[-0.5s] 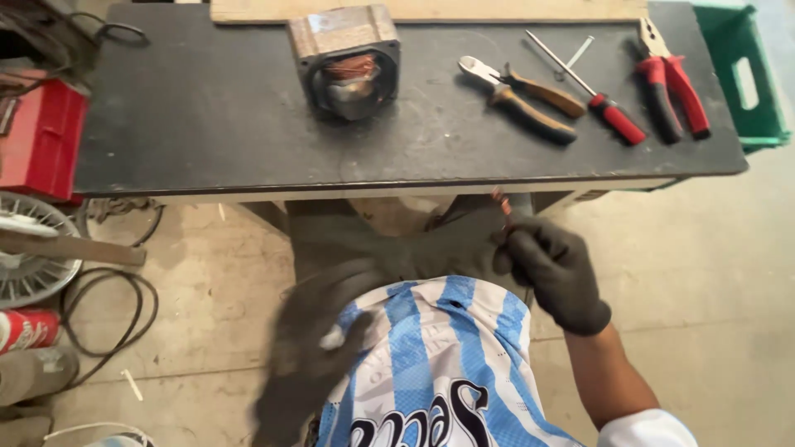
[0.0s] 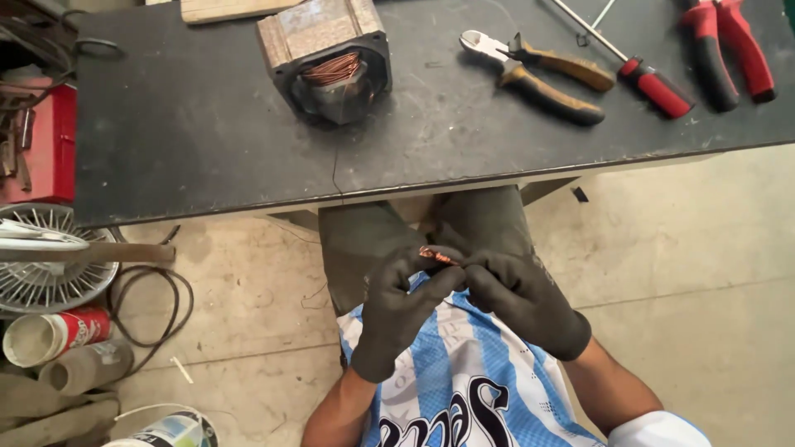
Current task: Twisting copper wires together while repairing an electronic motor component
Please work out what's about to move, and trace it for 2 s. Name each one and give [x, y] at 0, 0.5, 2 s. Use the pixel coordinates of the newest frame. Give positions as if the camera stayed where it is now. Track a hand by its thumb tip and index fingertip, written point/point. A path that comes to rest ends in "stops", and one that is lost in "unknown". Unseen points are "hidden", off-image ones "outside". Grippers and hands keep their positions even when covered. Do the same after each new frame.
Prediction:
bundle of copper wires: [440, 257] [411, 262] [557, 267]
left hand: [462, 275]/[466, 266] [429, 275]/[431, 269] [418, 288]/[422, 283]
right hand: [470, 272]/[459, 288] [442, 288]/[445, 263] [447, 294]/[436, 279]

